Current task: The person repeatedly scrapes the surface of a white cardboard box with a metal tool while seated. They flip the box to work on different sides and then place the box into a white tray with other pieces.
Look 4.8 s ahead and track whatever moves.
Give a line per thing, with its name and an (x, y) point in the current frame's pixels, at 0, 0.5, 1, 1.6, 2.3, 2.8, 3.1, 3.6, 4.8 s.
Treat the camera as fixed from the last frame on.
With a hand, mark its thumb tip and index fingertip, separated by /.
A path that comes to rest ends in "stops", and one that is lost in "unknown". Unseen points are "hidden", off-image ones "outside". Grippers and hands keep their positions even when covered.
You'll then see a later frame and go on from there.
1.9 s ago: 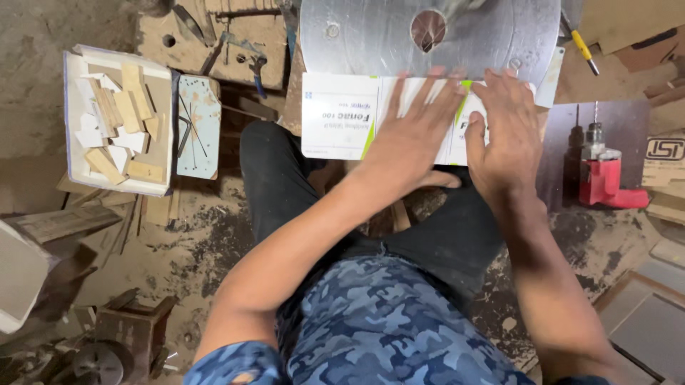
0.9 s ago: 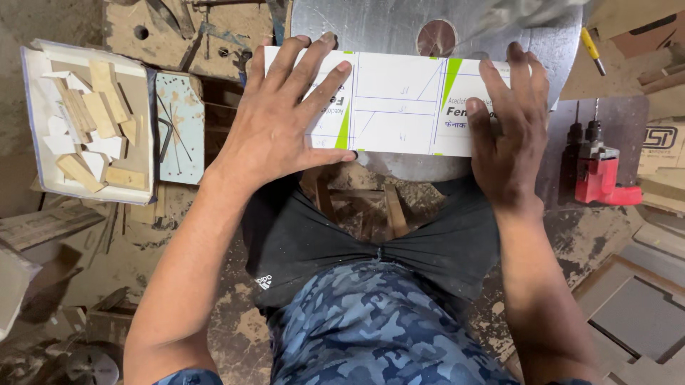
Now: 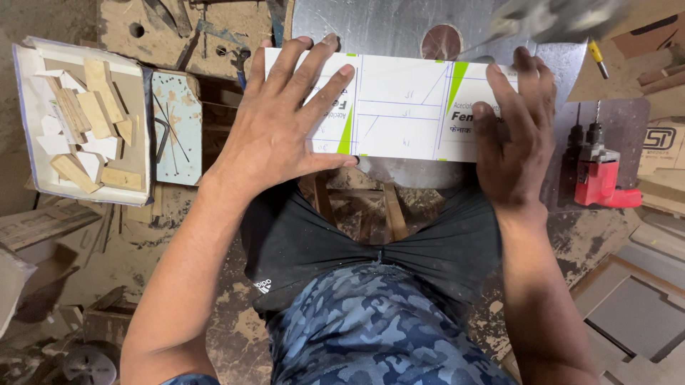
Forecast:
white and green printed board: (400, 108) (401, 107) (401, 105) (401, 104) (401, 101) (411, 111) (419, 111) (418, 113) (422, 103)
left hand: (352, 171)/(348, 69) (350, 171)/(347, 70) (350, 171)/(347, 69) (348, 170)/(348, 68) (352, 168)/(348, 64) (381, 183)/(352, 88) (394, 181)/(356, 104) (394, 182)/(357, 101) (393, 179)/(356, 95)
right hand: (480, 104)/(492, 77) (479, 104)/(493, 73) (480, 98)/(491, 68) (479, 98)/(493, 77) (479, 92)/(489, 75) (500, 89)/(503, 72) (502, 73)/(516, 78) (497, 72)/(498, 56) (513, 63)/(508, 43)

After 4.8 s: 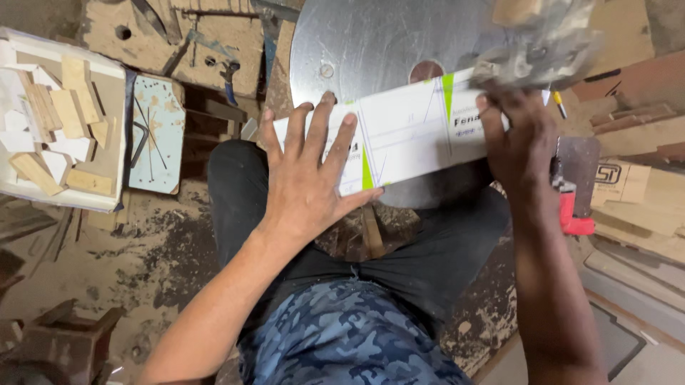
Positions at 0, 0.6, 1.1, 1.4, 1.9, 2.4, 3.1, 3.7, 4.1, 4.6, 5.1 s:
white and green printed board: (408, 128) (407, 120) (411, 113) (411, 110) (411, 107) (415, 104) (429, 106) (434, 104) (433, 102) (436, 99) (435, 96)
left hand: (378, 197)/(348, 117) (384, 187)/(353, 102) (383, 183)/(357, 97) (385, 178)/(356, 93) (387, 173)/(359, 86) (388, 169)/(362, 89) (340, 237)/(373, 129) (407, 234)/(386, 144) (409, 237)/(386, 142) (411, 231)/(389, 137) (412, 228)/(391, 132)
right hand: (489, 100)/(484, 82) (490, 89)/(483, 83) (496, 87)/(488, 70) (497, 70)/(496, 65) (504, 71)/(500, 58) (492, 85)/(497, 80) (453, 104)/(469, 59) (461, 88)/(466, 73) (457, 87)/(478, 52) (459, 76)/(480, 53) (461, 70)/(480, 32)

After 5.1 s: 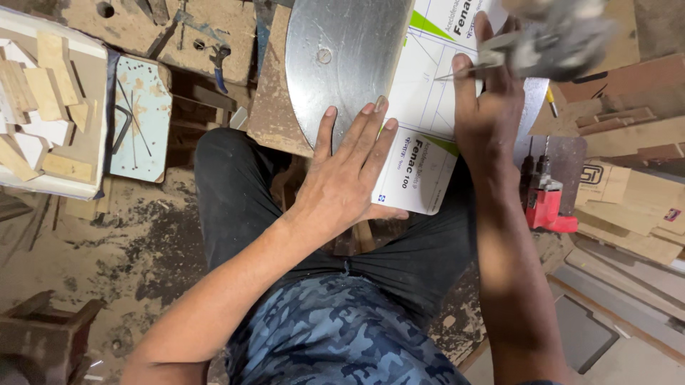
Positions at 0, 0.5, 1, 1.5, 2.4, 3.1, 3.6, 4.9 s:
white and green printed board: (435, 84) (437, 76) (438, 69) (440, 64) (442, 65) (447, 53) (451, 48) (433, 97)
left hand: (406, 220)/(388, 120) (407, 212)/(389, 112) (407, 211)/(389, 107) (411, 207)/(392, 99) (404, 208)/(391, 104) (413, 196)/(397, 87) (413, 191)/(399, 78) (405, 234)/(384, 134)
right hand: (462, 59)/(483, 19) (462, 56)/(469, 45) (449, 68)/(505, 10) (470, 58)/(496, 23) (472, 57)/(482, 40) (479, 21)/outside (508, 38)/(516, 14) (465, 86)/(478, 47)

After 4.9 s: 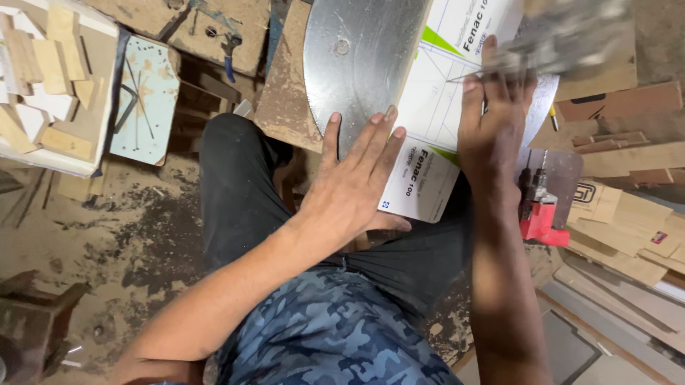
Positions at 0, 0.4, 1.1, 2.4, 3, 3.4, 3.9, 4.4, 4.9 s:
white and green printed board: (444, 98) (443, 97) (413, 122) (397, 124) (360, 236) (407, 156) (391, 120) (397, 118) (397, 118)
left hand: (408, 230)/(395, 130) (420, 204)/(380, 116) (381, 190)/(359, 92) (343, 170)/(374, 74) (360, 299)/(307, 227) (324, 110)/(295, 69) (355, 181)/(382, 95) (352, 174)/(377, 82) (355, 173)/(379, 81)
right hand: (475, 91)/(490, 54) (501, 54)/(524, 27) (495, 142)/(513, 116) (474, 179)/(493, 176) (385, 257)/(391, 213) (463, 174)/(485, 142) (456, 138)/(471, 113) (457, 137)/(477, 109) (459, 135)/(476, 107)

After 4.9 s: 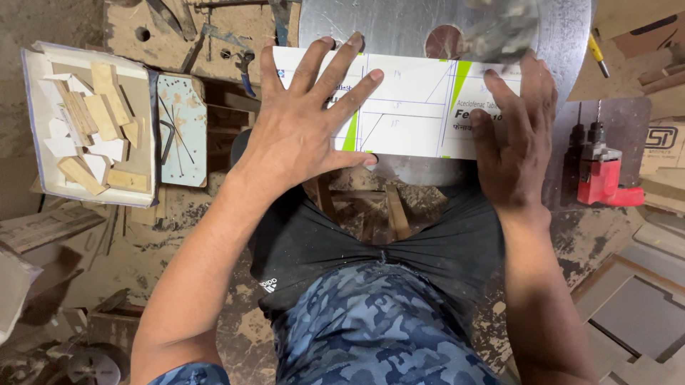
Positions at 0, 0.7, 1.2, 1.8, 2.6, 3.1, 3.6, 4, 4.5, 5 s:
white and green printed board: (405, 106) (403, 102) (401, 98) (403, 99) (426, 109) (429, 103) (430, 93) (432, 90) (435, 81) (438, 76)
left hand: (371, 169)/(378, 73) (368, 168)/(378, 72) (366, 166)/(375, 69) (369, 166)/(376, 68) (398, 180)/(384, 101) (399, 176)/(386, 96) (401, 171)/(387, 89) (402, 167)/(388, 84) (404, 160)/(390, 76) (408, 151)/(393, 66)
right hand: (476, 111)/(490, 77) (477, 106)/(491, 76) (475, 105)/(489, 79) (478, 101)/(493, 78) (495, 78)/(513, 49) (507, 70)/(518, 51) (517, 62)/(519, 33) (522, 51)/(520, 37) (529, 46)/(524, 21) (527, 34)/(520, 36)

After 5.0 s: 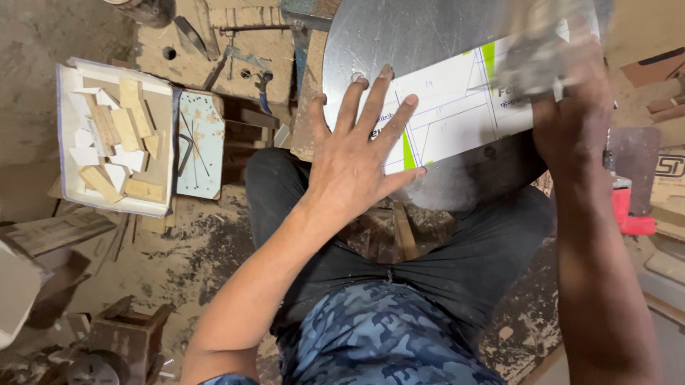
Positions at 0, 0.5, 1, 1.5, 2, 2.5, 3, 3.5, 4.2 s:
white and green printed board: (453, 106) (456, 102) (456, 100) (463, 108) (466, 104) (466, 101) (467, 95) (468, 88) (471, 76)
left hand: (422, 175)/(411, 96) (423, 172)/(413, 93) (408, 207)/(407, 101) (439, 240)/(417, 140) (434, 235)/(421, 143) (433, 235)/(422, 139) (435, 230)/(423, 133) (435, 225)/(425, 126) (440, 219)/(426, 117)
right hand: (538, 70)/(532, 72) (538, 68)/(559, 33) (473, 106)/(508, 64) (486, 89)/(529, 54) (492, 85)/(511, 48) (491, 80)/(512, 38) (493, 73)/(521, 34) (484, 75)/(530, 29) (501, 63)/(538, 26)

